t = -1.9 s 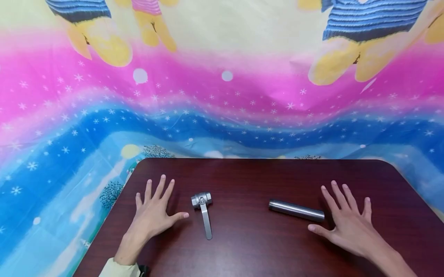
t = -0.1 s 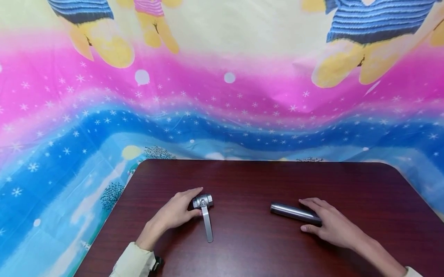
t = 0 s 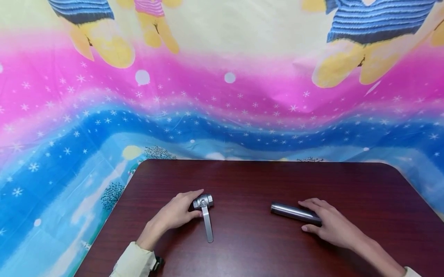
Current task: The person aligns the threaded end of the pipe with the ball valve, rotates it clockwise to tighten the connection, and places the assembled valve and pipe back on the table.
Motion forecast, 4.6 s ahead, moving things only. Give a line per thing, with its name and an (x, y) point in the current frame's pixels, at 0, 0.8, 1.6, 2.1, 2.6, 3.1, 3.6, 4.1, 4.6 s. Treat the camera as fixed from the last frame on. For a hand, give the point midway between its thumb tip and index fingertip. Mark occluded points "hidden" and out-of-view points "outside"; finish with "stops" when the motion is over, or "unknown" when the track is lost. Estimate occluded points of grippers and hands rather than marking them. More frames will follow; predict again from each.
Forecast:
steel ball valve with lever handle: (204, 205) (203, 205) (207, 200) (210, 197) (217, 193) (224, 191) (229, 186) stops
threaded steel pipe: (297, 214) (297, 213) (296, 209) (292, 197) (284, 194) (277, 190) (273, 186) stops
left hand: (205, 201) (203, 201) (207, 197) (211, 194) (219, 190) (226, 186) (231, 182) stops
right hand: (302, 216) (303, 216) (303, 207) (299, 196) (291, 193) (283, 188) (280, 185) stops

